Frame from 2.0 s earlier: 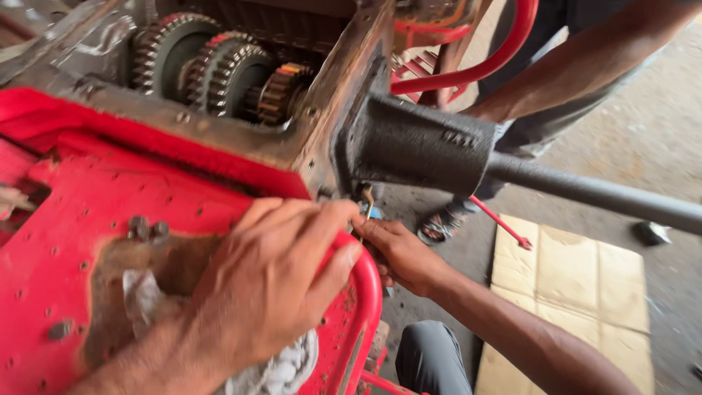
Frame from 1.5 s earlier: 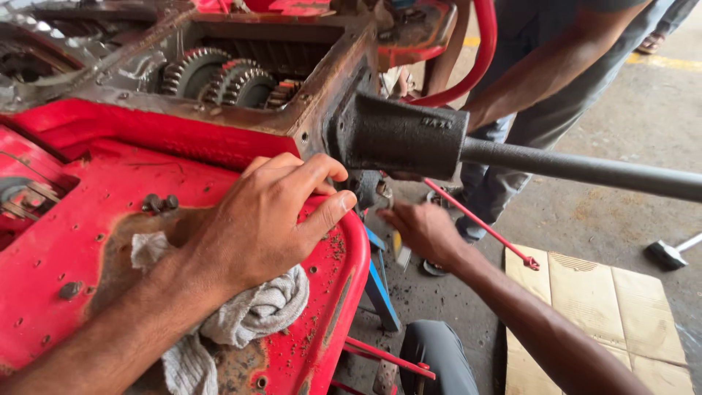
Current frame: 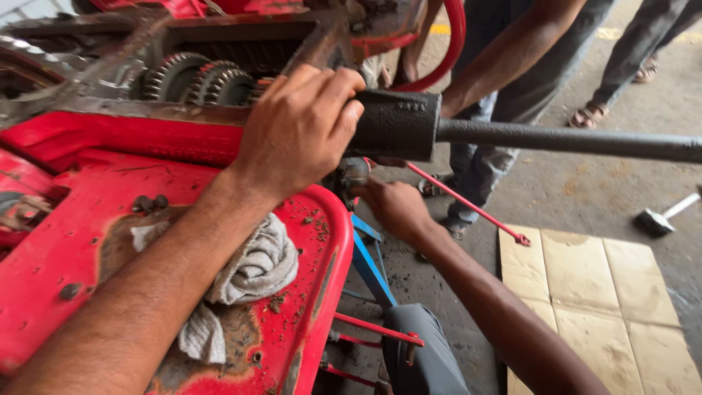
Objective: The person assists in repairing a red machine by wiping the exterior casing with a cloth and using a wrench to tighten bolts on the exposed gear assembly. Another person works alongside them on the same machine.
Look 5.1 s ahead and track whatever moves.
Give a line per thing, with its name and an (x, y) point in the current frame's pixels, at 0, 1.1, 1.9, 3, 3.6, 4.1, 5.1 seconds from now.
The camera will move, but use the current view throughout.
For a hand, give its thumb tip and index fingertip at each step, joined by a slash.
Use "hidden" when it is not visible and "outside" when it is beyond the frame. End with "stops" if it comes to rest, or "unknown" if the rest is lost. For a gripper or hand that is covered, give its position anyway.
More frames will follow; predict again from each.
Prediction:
steel ring wrench with yellow band: (360, 183) (361, 191) (322, 48) (360, 41) (381, 50) (362, 64) (277, 99)
left hand: (359, 103)/(354, 89) (359, 114)/(361, 83) (351, 84)/(348, 125) (371, 102)/(363, 132) (378, 114)/(366, 138) (361, 112)/(353, 110) (288, 33)/(318, 48)
right hand: (362, 192)/(362, 188) (355, 207)/(365, 210) (357, 180)/(358, 192) (347, 169)/(348, 173) (350, 165)/(349, 176) (346, 171)/(350, 169) (345, 171)/(353, 168)

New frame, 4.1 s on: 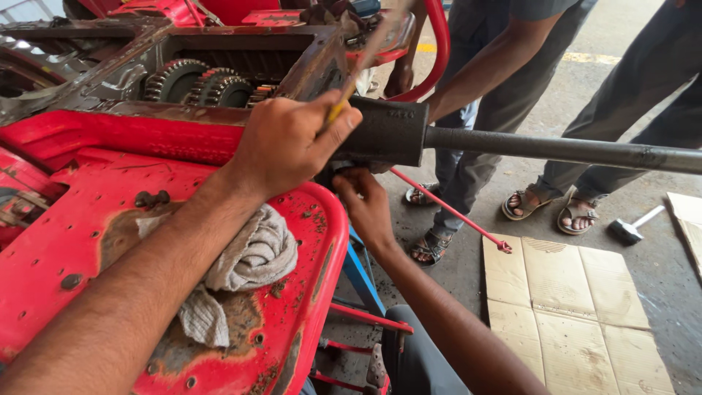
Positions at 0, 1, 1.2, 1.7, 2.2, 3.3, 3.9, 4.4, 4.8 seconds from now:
steel ring wrench with yellow band: (358, 75) (281, 102) (283, 99) (284, 96) (216, 71) (160, 300) (3, 205) stops
grey-white cloth rag: (244, 258) (244, 258) (244, 258) (244, 258) (244, 258) (218, 255) outside hidden hidden
small dark metal bolt: hidden hidden hidden (356, 183) (407, 174) hidden hidden hidden hidden
left hand: (355, 118)/(348, 116) (292, 44)/(317, 58) (295, 44)/(318, 58) (296, 47)/(321, 61) (209, 7)/(253, 19) (161, 274)/(121, 257) outside/(82, 190) outside outside
right hand: (337, 175)/(341, 174) (337, 175)/(345, 173) (339, 171)/(340, 185) (365, 180)/(358, 180) (418, 183)/(411, 174) (272, 266)/(266, 208) outside unknown

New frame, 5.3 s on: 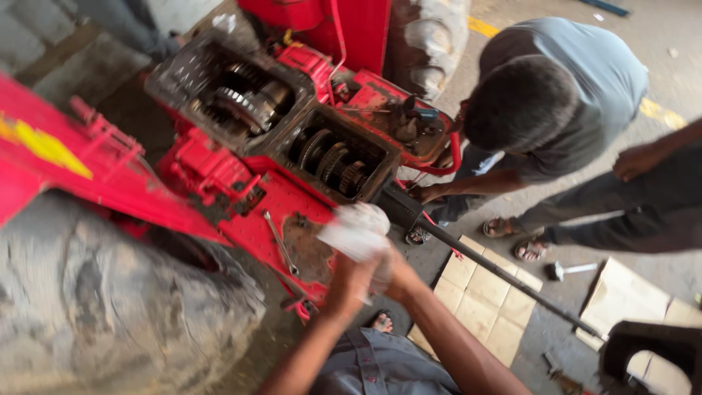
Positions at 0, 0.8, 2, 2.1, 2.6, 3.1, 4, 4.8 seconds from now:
grey-white cloth rag: (358, 233) (336, 220) (337, 204) (332, 211) (364, 260) (357, 236) (400, 260) (320, 237)
left hand: (349, 238)/(350, 220) (339, 228)/(341, 210) (349, 218)/(359, 204) (332, 192)/(339, 177) (350, 259)/(368, 255) (347, 239)/(359, 242) (354, 271)/(372, 278) (341, 212)/(361, 220)
right hand: (379, 232)/(350, 222) (318, 263)/(332, 214) (364, 219)/(347, 208) (333, 240)/(329, 225) (383, 242)/(389, 225) (346, 242)/(363, 227) (404, 255)/(400, 254) (318, 255)/(319, 231)

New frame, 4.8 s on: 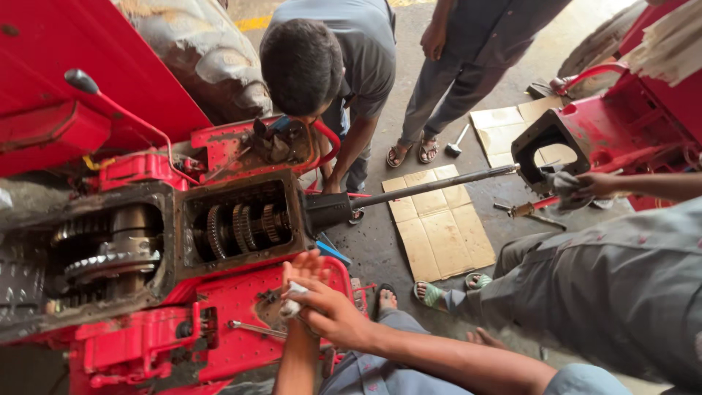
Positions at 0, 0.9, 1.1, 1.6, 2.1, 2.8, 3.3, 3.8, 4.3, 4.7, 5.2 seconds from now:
grey-white cloth rag: (293, 300) (300, 316) (316, 305) (273, 356) (296, 332) (414, 196) (470, 186) (492, 191) (469, 191) (450, 220) (443, 206)
left hand: (285, 263)/(305, 252) (297, 313)/(294, 309) (324, 318)/(311, 301) (273, 349)/(272, 347) (292, 327)/(292, 324) (364, 260)/(364, 246) (366, 255)/(373, 253) (397, 240)/(402, 239) (419, 252)/(421, 252) (395, 264)/(397, 262) (393, 273)/(394, 268)
right hand: (306, 315)/(288, 297) (316, 304)/(314, 302) (328, 317)/(316, 308) (271, 314)/(267, 322) (341, 260)/(339, 260) (421, 212)/(420, 200) (472, 193)/(466, 177) (475, 189)/(465, 181) (463, 197)/(457, 183) (460, 213)/(462, 204) (465, 190)/(456, 197)

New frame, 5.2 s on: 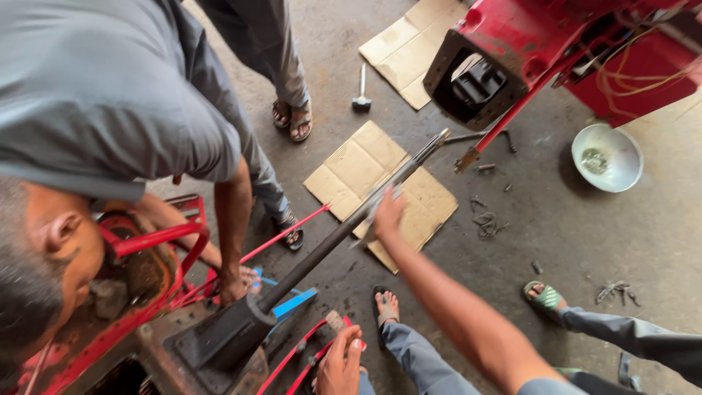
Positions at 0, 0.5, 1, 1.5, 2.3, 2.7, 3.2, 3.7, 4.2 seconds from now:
grey-white cloth rag: (375, 211) (378, 261) (365, 202) (374, 194) (307, 230) (297, 263) (271, 269) (304, 276) (301, 261)
left hand: (355, 343)/(355, 329) (363, 349)/(360, 335) (360, 324)/(357, 313) (313, 340)/(313, 330) (257, 391)/(259, 380) outside outside outside outside
right hand: (391, 180)/(385, 191) (376, 235)/(366, 245) (368, 206)/(366, 195) (372, 199)/(368, 185) (334, 241)/(309, 218) (295, 271)/(287, 260) (290, 281)/(272, 267) (296, 280)/(293, 265) (304, 271)/(283, 253)

